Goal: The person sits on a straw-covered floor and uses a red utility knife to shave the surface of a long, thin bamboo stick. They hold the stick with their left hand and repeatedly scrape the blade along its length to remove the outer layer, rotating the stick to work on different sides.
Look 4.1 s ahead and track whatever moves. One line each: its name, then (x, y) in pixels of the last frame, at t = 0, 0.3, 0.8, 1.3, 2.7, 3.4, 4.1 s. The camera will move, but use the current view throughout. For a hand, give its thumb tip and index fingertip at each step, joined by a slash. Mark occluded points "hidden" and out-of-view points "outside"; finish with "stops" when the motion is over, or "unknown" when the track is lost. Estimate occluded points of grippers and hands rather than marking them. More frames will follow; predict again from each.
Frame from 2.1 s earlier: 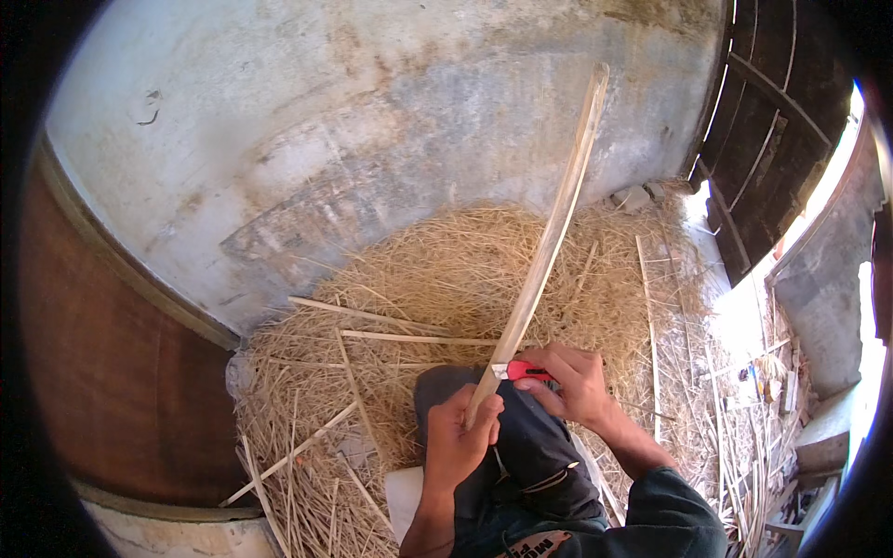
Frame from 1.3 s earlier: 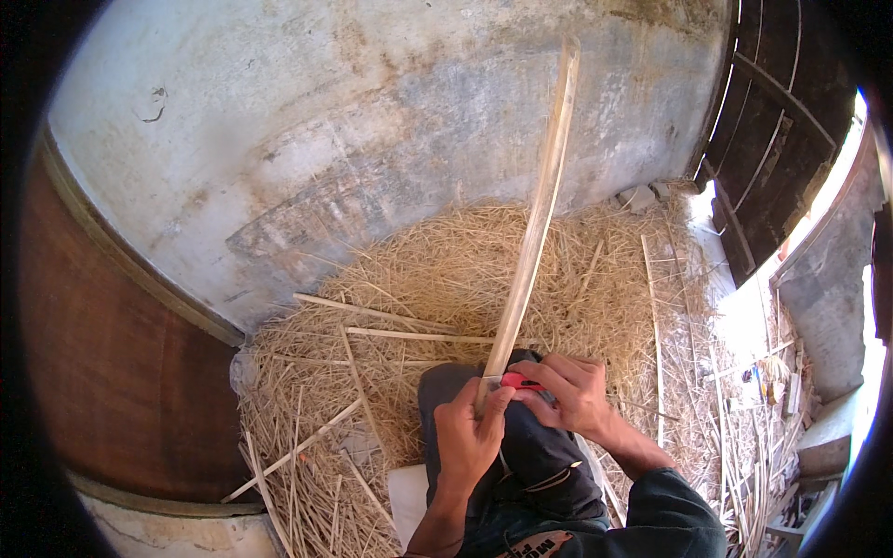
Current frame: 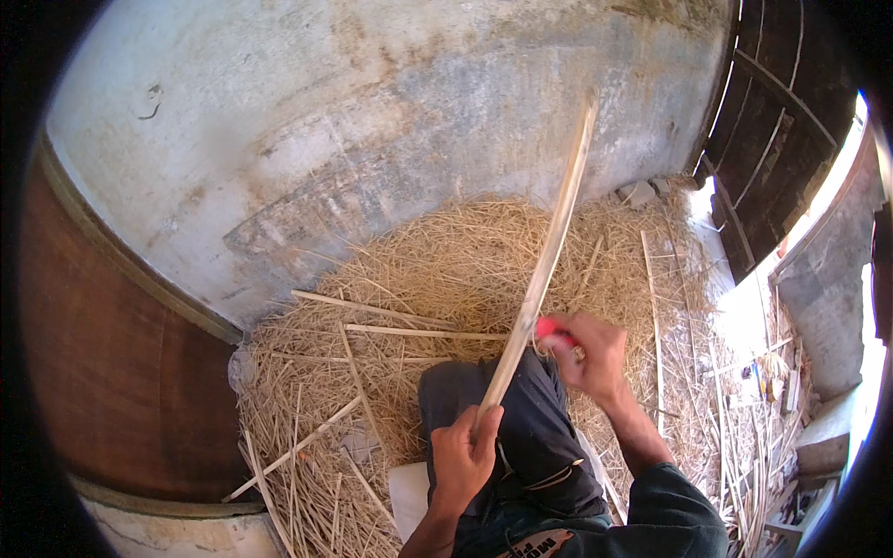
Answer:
long thin bamboo stick: (544, 265) (535, 293) (526, 314) (553, 275) (534, 227) (539, 233) (538, 239)
red utility knife: (554, 332) (564, 300) (635, 249) (588, 303) (595, 308) (540, 367) (525, 374)
left hand: (497, 407)/(490, 429) (494, 423)/(485, 439) (475, 452)/(475, 473) (488, 418)/(498, 438) (493, 378)/(504, 379) (510, 384)/(500, 374) (508, 381)/(502, 384)
right hand: (539, 344)/(545, 324) (555, 308)/(557, 292) (622, 249)/(632, 247) (574, 305)/(553, 298) (580, 315)/(590, 310) (528, 384)/(531, 356) (519, 388)/(523, 363)

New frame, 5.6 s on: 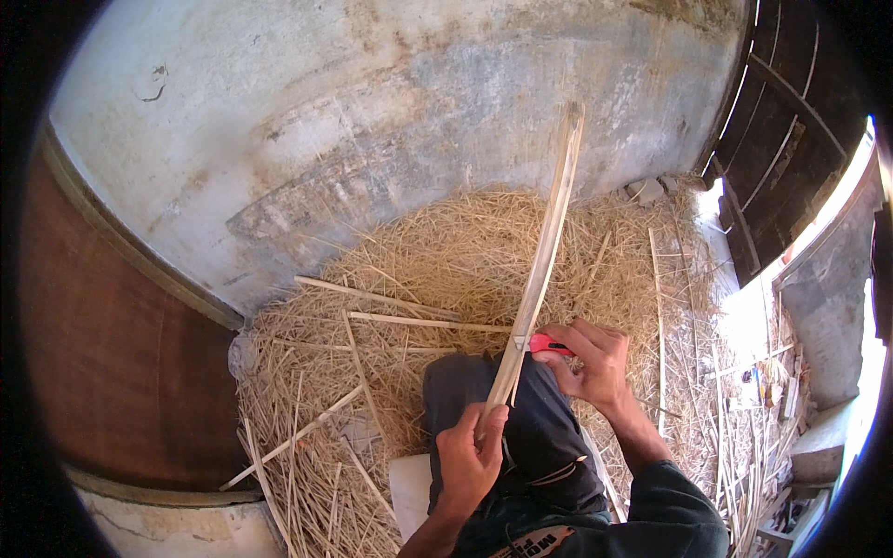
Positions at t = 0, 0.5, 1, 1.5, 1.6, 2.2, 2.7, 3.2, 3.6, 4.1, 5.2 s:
long thin bamboo stick: (541, 268) (550, 315) (518, 284) (572, 280) (572, 275) (568, 257) (559, 261) (541, 293) (555, 349) (497, 282) (542, 257)
red utility knife: (547, 345) (600, 257) (631, 257) (592, 306) (587, 309) (547, 360) (560, 337) (574, 301) (630, 224) (608, 278) (535, 358)
left hand: (503, 410)/(499, 416) (505, 438)/(498, 445) (477, 419)/(481, 431) (513, 392)/(506, 379) (515, 386)/(505, 373) (520, 376)/(510, 371) (515, 381)/(508, 381) (501, 408)/(493, 412) (496, 450)/(489, 454) (468, 401)/(470, 407) (505, 392)/(500, 397)
right hand: (537, 353)/(546, 337) (598, 255)/(603, 245) (617, 257)/(617, 253) (553, 314)/(555, 309) (548, 320)/(550, 315) (536, 372)/(541, 347) (545, 347)/(553, 325) (565, 305)/(569, 289) (624, 224)/(627, 222) (600, 284)/(607, 280) (522, 370)/(530, 350)

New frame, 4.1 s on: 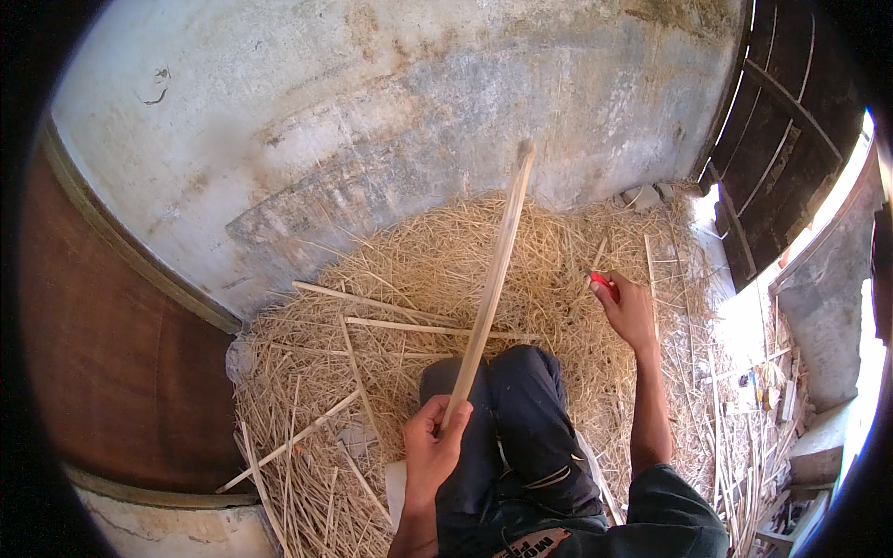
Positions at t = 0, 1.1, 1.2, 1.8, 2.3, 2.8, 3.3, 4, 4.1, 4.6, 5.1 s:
long thin bamboo stick: (493, 287) (536, 263) (535, 263) (526, 279) (545, 302) (558, 298) (556, 324) (538, 337) (525, 342) stops
red utility knife: (603, 283) (529, 361) (529, 362) (528, 355) (582, 283) (583, 311) (605, 279) (599, 275) (599, 276) (611, 324) (602, 308)
left hand: (464, 404)/(465, 410) (499, 394)/(495, 400) (498, 394)/(495, 400) (487, 404)/(483, 412) (495, 422)/(491, 426) (506, 397)/(505, 383) (505, 417)/(500, 403) (486, 420)/(476, 405) (477, 418)/(466, 402) (463, 420)/(449, 402) (466, 416)/(449, 401)
right hand: (594, 289)/(602, 285) (517, 373)/(524, 354) (517, 373)/(524, 353) (516, 364)/(524, 345) (569, 289)/(576, 275) (563, 322)/(568, 304) (589, 286)/(595, 274) (599, 274)/(582, 277) (595, 281)/(583, 279) (600, 349)/(586, 335) (590, 303)/(572, 302)

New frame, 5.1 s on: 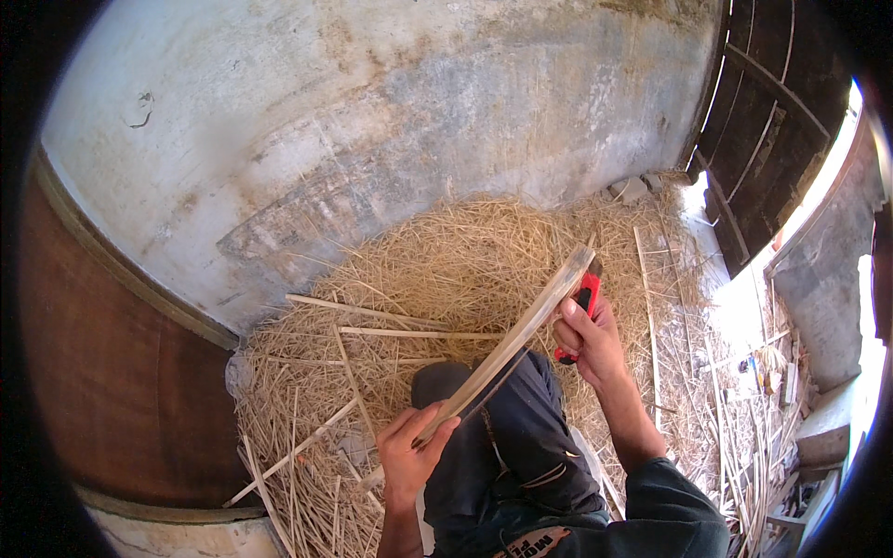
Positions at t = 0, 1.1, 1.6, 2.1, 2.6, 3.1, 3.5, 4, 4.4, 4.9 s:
long thin bamboo stick: (511, 345) (323, 308) (294, 364) (470, 357) (559, 311) (497, 229) (506, 215) (504, 214) (525, 220) (523, 261)
red utility knife: (583, 304) (651, 263) (608, 295) (608, 301) (646, 249) (558, 330) (518, 373) (517, 363) (533, 339) (544, 299)
left hand: (455, 419)/(437, 404) (327, 403)/(321, 400) (286, 375)/(289, 354) (489, 369)/(459, 319) (417, 423)/(448, 421) (461, 411)/(484, 420) (487, 403)/(497, 418) (495, 404)/(497, 425) (498, 412)/(498, 434) (495, 424)/(495, 444)
right hand: (570, 300)/(553, 300) (630, 254)/(629, 244) (586, 293)/(584, 271) (613, 272)/(588, 276) (647, 213)/(628, 219) (553, 338)/(555, 314) (509, 390)/(514, 357) (511, 378)/(515, 348) (525, 351)/(529, 327) (534, 310)/(538, 287)

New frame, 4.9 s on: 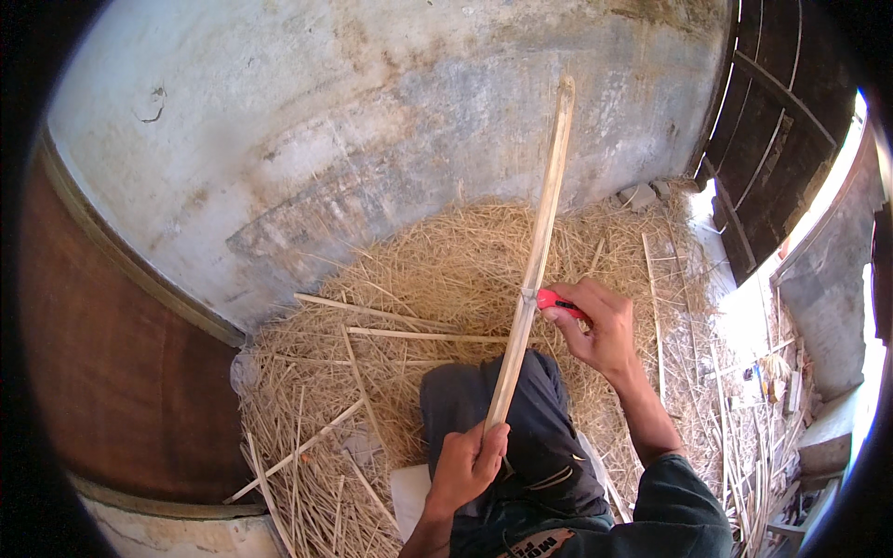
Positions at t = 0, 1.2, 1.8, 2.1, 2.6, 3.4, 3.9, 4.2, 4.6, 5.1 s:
long thin bamboo stick: (536, 265) (578, 275) (576, 244) (564, 243) (566, 268) (554, 285) (559, 334) (542, 327) (576, 299) (590, 280)
red utility knife: (557, 303) (608, 270) (558, 357) (552, 355) (576, 322) (575, 312) (631, 218) (652, 206) (616, 276) (618, 280)
left hand: (505, 426)/(504, 446) (511, 409)/(509, 408) (515, 390)/(513, 398) (515, 392)/(506, 398) (511, 411)/(503, 418) (494, 433)/(482, 435) (487, 460)/(476, 461) (475, 455)/(465, 454) (490, 436)/(475, 430) (525, 394)/(510, 374)
right hand: (546, 314)/(551, 290) (586, 267)/(568, 260) (541, 371)/(550, 345) (540, 369)/(547, 343) (556, 338)/(564, 316) (565, 315)/(572, 297) (621, 224)/(626, 214) (651, 206)/(640, 206) (600, 271)/(580, 262) (594, 281)/(576, 271)

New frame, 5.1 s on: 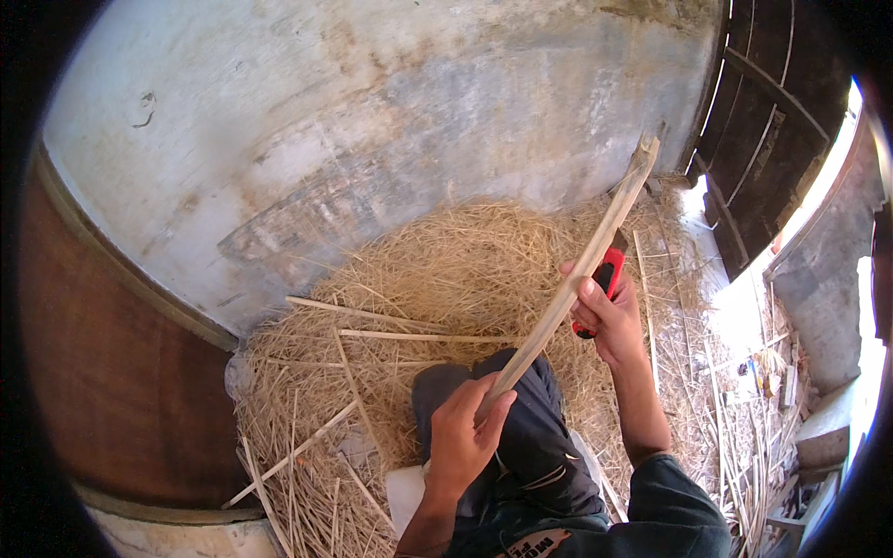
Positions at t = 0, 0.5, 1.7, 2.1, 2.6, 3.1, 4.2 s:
long thin bamboo stick: (578, 279) (553, 257) (527, 299) (537, 273) (532, 272) (527, 273) (537, 298)
red utility knife: (606, 279) (543, 366) (589, 286) (529, 369) (525, 367) (519, 369) (579, 284)
left hand: (514, 394)/(498, 375) (506, 386)/(497, 372) (492, 411)/(482, 401) (506, 395)/(489, 379) (495, 391)/(487, 381) (490, 399)/(482, 388) (491, 420)/(489, 411)
right hand: (581, 280)/(564, 270) (527, 380)/(534, 350) (573, 296)/(576, 280) (515, 382)/(522, 357) (512, 379)/(518, 352) (508, 382)/(516, 354) (564, 290)/(571, 273)

